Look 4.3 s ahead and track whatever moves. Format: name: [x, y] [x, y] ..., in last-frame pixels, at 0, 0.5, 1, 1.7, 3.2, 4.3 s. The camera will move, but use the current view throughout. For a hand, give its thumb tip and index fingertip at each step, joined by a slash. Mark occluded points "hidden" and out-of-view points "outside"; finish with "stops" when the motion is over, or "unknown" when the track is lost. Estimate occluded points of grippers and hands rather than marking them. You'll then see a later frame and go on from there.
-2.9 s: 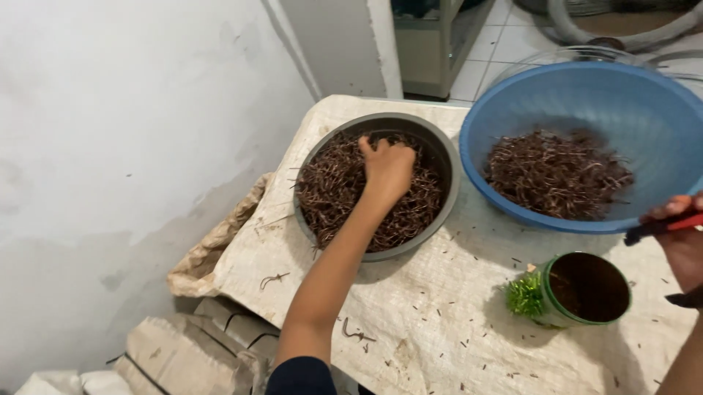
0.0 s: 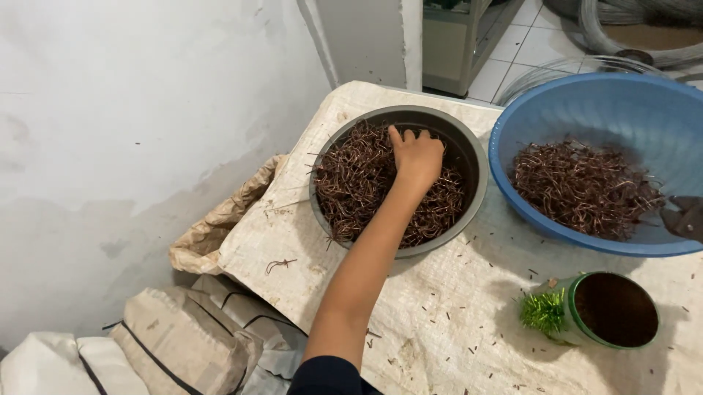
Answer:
short bent brown wire piece: hidden hidden [595, 197] [602, 201] [571, 196] hidden
left hand: [420, 169]/[429, 159] [470, 126]/[471, 127] [584, 189]/[575, 173] [596, 188]/[592, 175] [568, 174]/[565, 164] [600, 192]/[601, 190]

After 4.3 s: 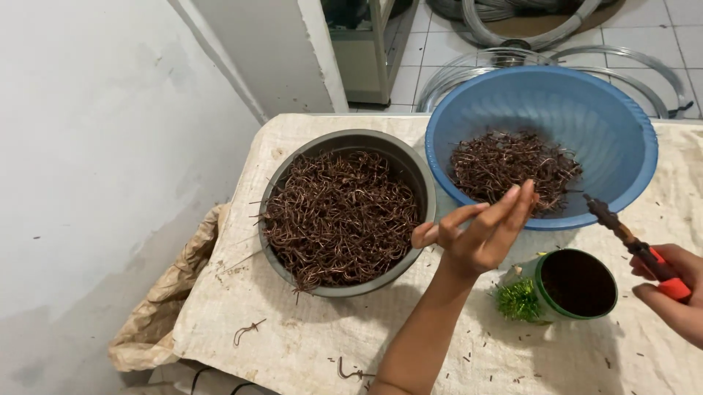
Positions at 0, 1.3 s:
red-handled wire cutters: [641, 252] [624, 233]
left hand: [531, 192]/[532, 191] [562, 220]/[575, 212]
right hand: [638, 284]/[635, 260] [608, 254]/[636, 245]

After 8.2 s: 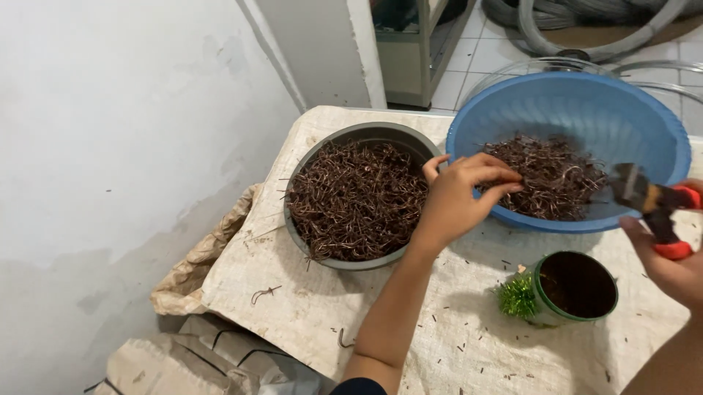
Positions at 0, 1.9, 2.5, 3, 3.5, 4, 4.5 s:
red-handled wire cutters: [661, 204] hidden [652, 242] [630, 229] [619, 225] outside [699, 264]
left hand: [521, 188]/[521, 183] [558, 205]/[546, 231] [561, 207]/[553, 233] [560, 201]/[553, 212] [538, 181]/[539, 200] [538, 185]/[533, 192] [535, 184]/[527, 184]

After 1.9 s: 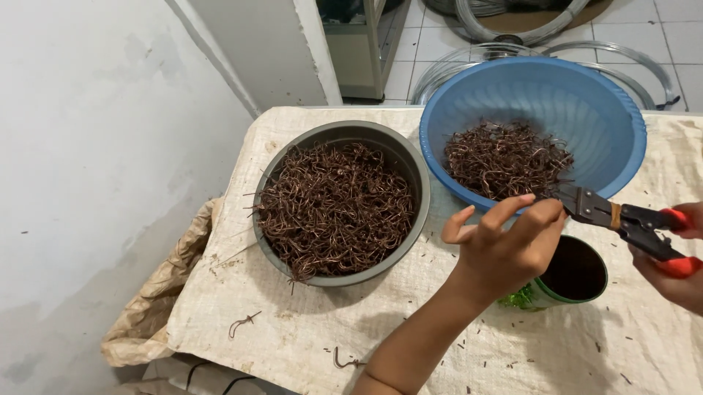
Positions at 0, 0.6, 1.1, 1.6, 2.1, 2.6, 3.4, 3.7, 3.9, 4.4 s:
red-handled wire cutters: hidden [618, 217] [598, 208] [591, 206] [678, 239] [667, 236] [652, 236] [630, 237] [681, 238] outside
short hooked brown wire piece: [552, 192] [559, 192] [550, 192] [541, 187] hidden hidden hidden [567, 187] [577, 189] [596, 212]
left hand: [554, 201]/[546, 231] [552, 202]/[549, 229] [544, 192]/[540, 205] [524, 176]/[528, 196] [524, 179]/[521, 187] [521, 179]/[513, 180] [523, 180]/[514, 181] [529, 185]/[523, 180] [533, 189]/[528, 182] [560, 207]/[557, 200]

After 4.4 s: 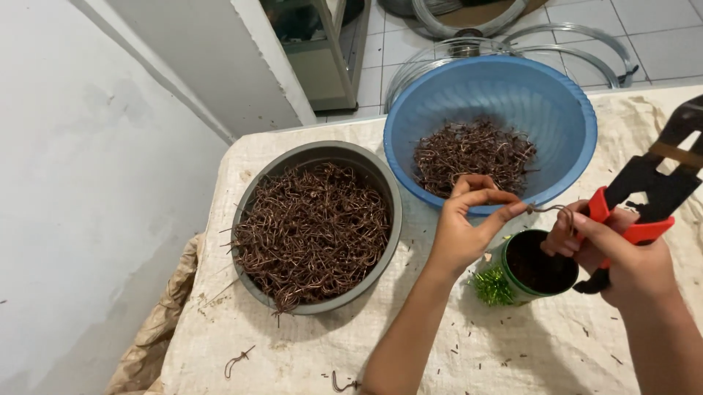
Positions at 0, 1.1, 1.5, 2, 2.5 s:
red-handled wire cutters: [655, 189] [590, 179] [586, 211] stops
short hooked brown wire piece: [555, 207] [511, 209] [511, 208] [516, 216] [528, 219]
left hand: [519, 207]/[516, 201] [507, 199]/[505, 196] [494, 194]/[496, 189] [515, 196]/[503, 216] [524, 203]/[510, 222]
right hand: [574, 213]/[558, 226] [553, 219]/[551, 221] [607, 249]/[613, 226] [614, 245]/[616, 202] [588, 234]/[608, 210]

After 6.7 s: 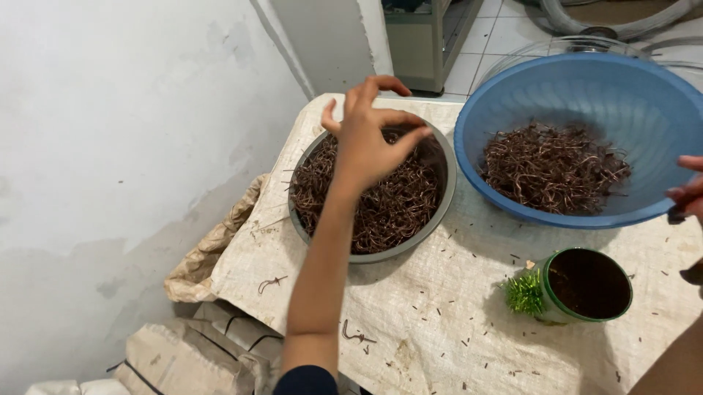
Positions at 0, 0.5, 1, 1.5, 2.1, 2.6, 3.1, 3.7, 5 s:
red-handled wire cutters: [688, 203] [613, 195] [616, 194] [653, 225] [661, 238] [676, 246] [684, 235] [687, 229] [668, 214]
short looped brown wire piece: hidden hidden [560, 208] [558, 204] [574, 228] [591, 237] [622, 218] [615, 203] [592, 193]
left hand: [436, 133]/[424, 128] [540, 184]/[529, 171] [556, 185]/[547, 176] [539, 178]/[531, 174] [557, 195]/[546, 195] [572, 195]/[558, 196] [594, 220]/[586, 178] [611, 219]/[605, 205] [601, 209]/[593, 198]
right hand: [666, 186]/[661, 168] [565, 212]/[576, 185] [563, 204]/[568, 192] [655, 238]/[684, 202] [695, 259]/outside outside [687, 266]/outside [695, 268]/outside [662, 231]/[702, 237]

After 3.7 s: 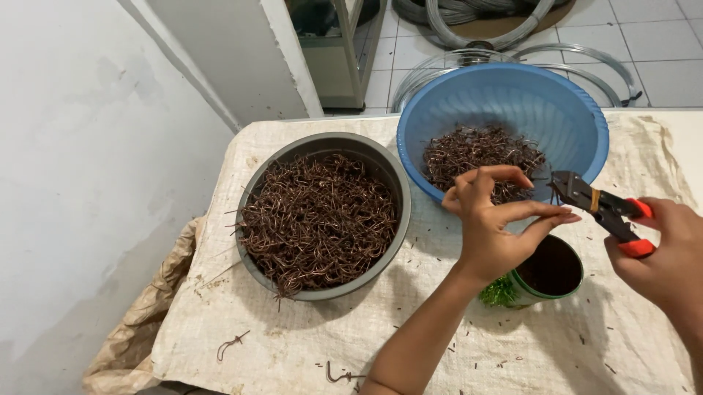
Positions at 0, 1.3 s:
red-handled wire cutters: [606, 207] [587, 196]
left hand: [569, 217]/[562, 205] [555, 208]/[547, 199]
right hand: [621, 239]/[636, 204] [587, 212]/[616, 211]

